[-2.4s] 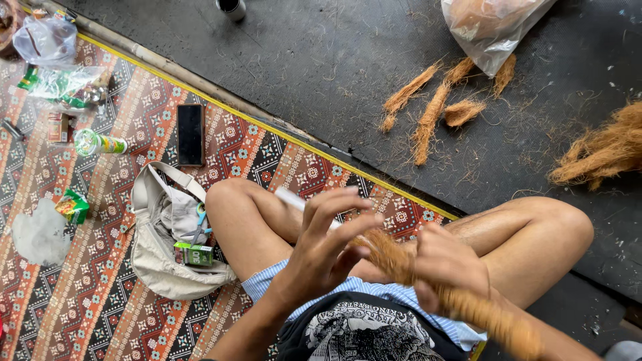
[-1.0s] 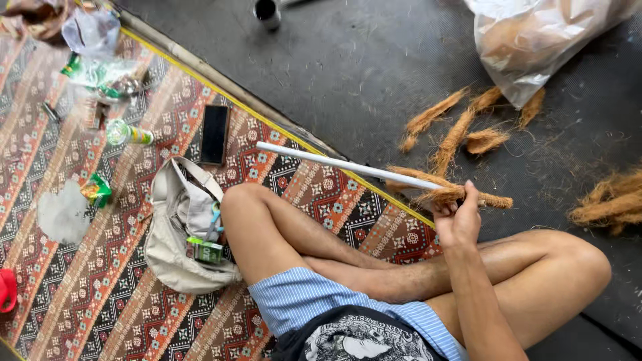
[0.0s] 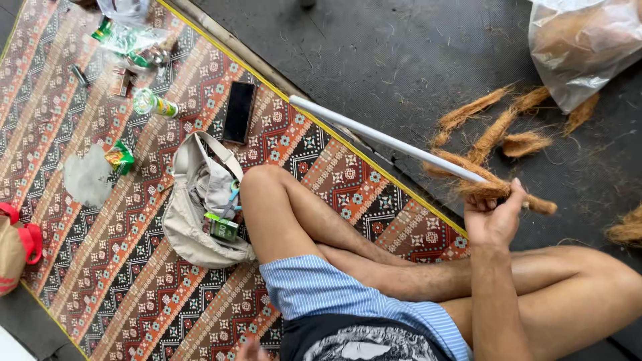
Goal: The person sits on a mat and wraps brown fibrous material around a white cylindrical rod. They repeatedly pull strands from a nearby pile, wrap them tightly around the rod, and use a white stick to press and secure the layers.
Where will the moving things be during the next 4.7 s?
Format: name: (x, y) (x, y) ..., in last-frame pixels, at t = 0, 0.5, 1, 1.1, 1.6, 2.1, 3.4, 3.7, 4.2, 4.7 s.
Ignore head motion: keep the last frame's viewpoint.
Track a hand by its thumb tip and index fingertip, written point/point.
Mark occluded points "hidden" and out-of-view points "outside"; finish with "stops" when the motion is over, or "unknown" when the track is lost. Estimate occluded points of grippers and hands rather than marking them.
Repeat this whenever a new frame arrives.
white rod wrapped in coconut fibre: (426, 157) (412, 191) (412, 192) (412, 194) (414, 191) (412, 189) (407, 188) (406, 188) (401, 186) (404, 181)
small tube spool of thread: hidden (510, 204) (505, 197) (507, 198) (503, 196) (499, 192) (497, 191) (494, 192) (494, 191) (503, 183)
left hand: (248, 322)/(244, 316) (464, 212)/(465, 177) (473, 200)/(468, 181) (472, 196)/(468, 182) (466, 191)/(467, 182) (467, 191)/(467, 182) (457, 185)/(456, 183) (456, 186)/(463, 176) (479, 188)/(468, 168) (476, 179)/(453, 175)
right hand: (517, 179)/(501, 192) (500, 182)/(486, 186) (493, 173)/(480, 180) (493, 173)/(481, 180) (490, 171)/(479, 180) (488, 170)/(475, 177) (484, 170)/(472, 180) (481, 171)/(469, 181) (483, 171)/(468, 179) (506, 178)/(480, 173)

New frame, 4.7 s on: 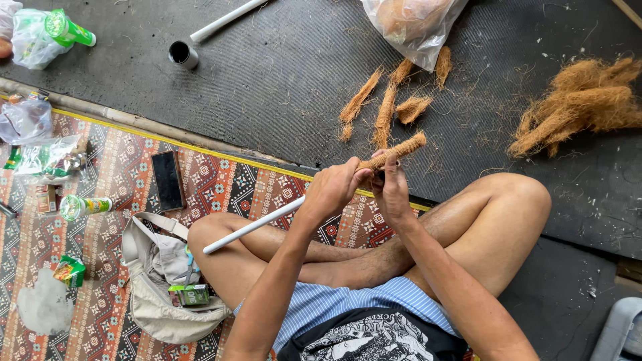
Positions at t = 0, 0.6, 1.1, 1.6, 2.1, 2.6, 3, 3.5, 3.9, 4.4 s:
white rod wrapped in coconut fibre: (317, 194) (317, 186) (317, 187) (329, 210) (322, 214) (337, 225) (335, 232) (319, 197) (322, 192) (327, 201)
small tube spool of thread: (395, 165) (385, 169) (374, 173) (367, 183) (364, 202) (356, 185) (360, 184) (397, 184) (384, 180) (353, 177)
left hand: (370, 170)/(356, 173) (367, 160)/(356, 163) (371, 162)/(360, 162) (387, 202)/(374, 201) (371, 201)/(372, 195) (389, 222)/(380, 211) (387, 242)/(372, 228) (374, 177)/(359, 175) (378, 171)/(365, 170) (374, 188)/(372, 184)
right hand: (394, 160)/(376, 163) (384, 155)/(381, 162) (362, 172)/(370, 176) (362, 197)/(368, 191) (358, 225)/(375, 216) (347, 202)/(372, 196) (353, 201)/(384, 192) (395, 174)/(388, 188) (367, 179)/(380, 189) (346, 195)/(358, 186)

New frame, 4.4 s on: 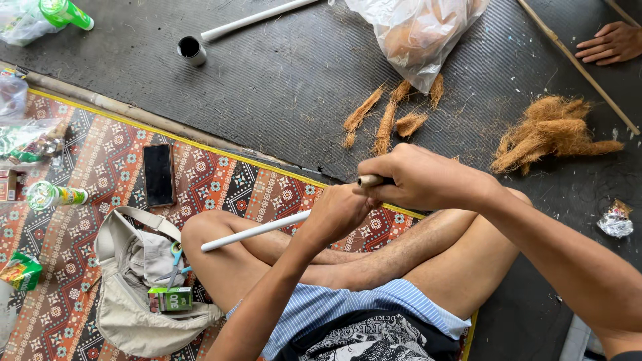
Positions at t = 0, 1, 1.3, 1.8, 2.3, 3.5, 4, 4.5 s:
white rod wrapped in coconut fibre: (329, 210) (336, 214) (338, 223) (332, 216) (337, 211) (331, 210) (334, 215) (341, 221)
small tube spool of thread: (373, 180) (368, 161) (359, 163) (363, 173) (384, 172) (380, 183) (366, 189) (369, 175)
left hand: (376, 198)/(371, 196) (388, 208)/(371, 205) (389, 224)/(373, 215) (382, 212)/(363, 208) (383, 207)/(371, 198) (382, 202)/(378, 191) (383, 214)/(373, 209) (386, 226)/(377, 213)
right hand: (366, 197)/(377, 189) (359, 177)/(379, 174) (350, 182)/(379, 173) (354, 179)/(356, 188) (377, 167)/(370, 179) (380, 197)/(386, 183) (363, 208)/(366, 201) (361, 193)/(386, 179)

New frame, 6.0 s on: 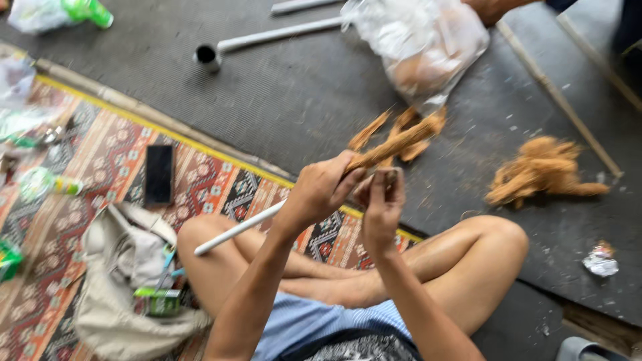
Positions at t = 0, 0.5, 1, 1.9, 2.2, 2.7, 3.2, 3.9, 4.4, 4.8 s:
white rod wrapped in coconut fibre: (321, 186) (323, 195) (334, 215) (338, 239) (339, 244) (328, 219) (321, 209) (334, 230) (342, 239) (311, 216)
small tube spool of thread: (387, 178) (386, 192) (369, 204) (364, 198) (365, 192) (373, 188) (389, 205) (367, 207) (367, 192) (333, 166)
left hand: (361, 172)/(353, 167) (368, 181)/(358, 172) (374, 210)/(369, 207) (385, 236)/(377, 233) (376, 244)/(372, 237) (372, 216)/(362, 206) (371, 196)/(360, 189) (380, 227)/(368, 216) (370, 247)/(363, 232) (298, 175)/(323, 186)
right hand: (380, 174)/(375, 184) (371, 189)/(379, 201) (370, 216)/(380, 209) (356, 215)/(365, 201) (354, 213)/(374, 203) (366, 198)/(363, 203) (377, 197)/(370, 206) (365, 218)/(367, 203) (354, 213)/(370, 216) (329, 141)/(317, 157)

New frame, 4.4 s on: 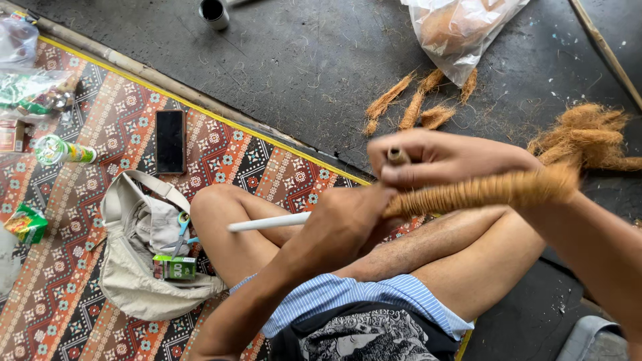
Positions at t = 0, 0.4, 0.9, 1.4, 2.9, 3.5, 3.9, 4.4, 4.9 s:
white rod wrapped in coconut fibre: (366, 209) (333, 184) (331, 189) (365, 198) (432, 190) (432, 190) (424, 189) (388, 192) (371, 203)
small tube spool of thread: (397, 157) (359, 130) (349, 119) hidden hidden (482, 143) (456, 143) (426, 143) (412, 149)
short thick coconut fibre tuft: (436, 116) (436, 116) (436, 116) (436, 116) (423, 118) (378, 116) stops
slender coconut fibre tuft: (468, 85) (468, 85) (468, 85) (468, 85) (468, 85) (468, 85) (469, 80) (411, 134) (397, 146)
left hand: (397, 218)/(389, 202) (321, 139)/(347, 152) (307, 133)/(346, 146) (371, 202)/(374, 201) (408, 126)/(414, 119) (419, 131)/(436, 109) (446, 109)/(446, 98) (378, 163)/(373, 164) (388, 154)/(367, 139)
right hand: (382, 180)/(398, 185) (355, 101)/(342, 120) (330, 125)/(333, 142) (394, 129)/(377, 142) (477, 137)/(461, 143) (473, 140)/(456, 147) (458, 144)/(444, 150) (402, 146)/(398, 133) (393, 149)/(389, 146)

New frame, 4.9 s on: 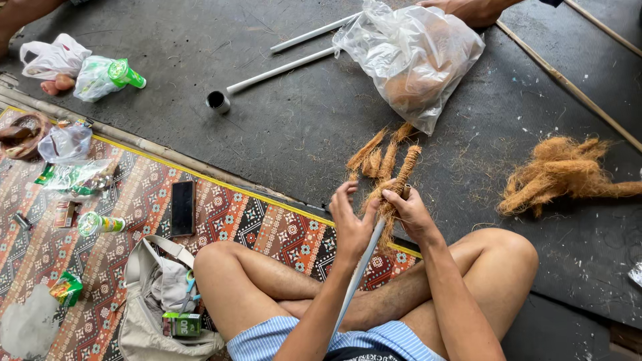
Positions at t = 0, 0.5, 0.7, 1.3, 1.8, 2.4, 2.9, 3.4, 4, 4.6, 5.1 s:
slender coconut fibre tuft: (379, 193) (379, 188) (379, 190) (378, 187) (378, 183) (373, 185) (365, 184) (369, 185) (369, 190) (380, 185) (379, 196)
left hand: (376, 199)/(356, 187) (365, 190)/(364, 191) (365, 188)/(361, 187) (367, 189)/(370, 191) (367, 179)/(365, 176) (377, 189)/(372, 179) (339, 170)/(341, 173) (338, 173)/(349, 174) (344, 175)/(344, 176) (369, 174)/(366, 189) (368, 191)/(367, 205)

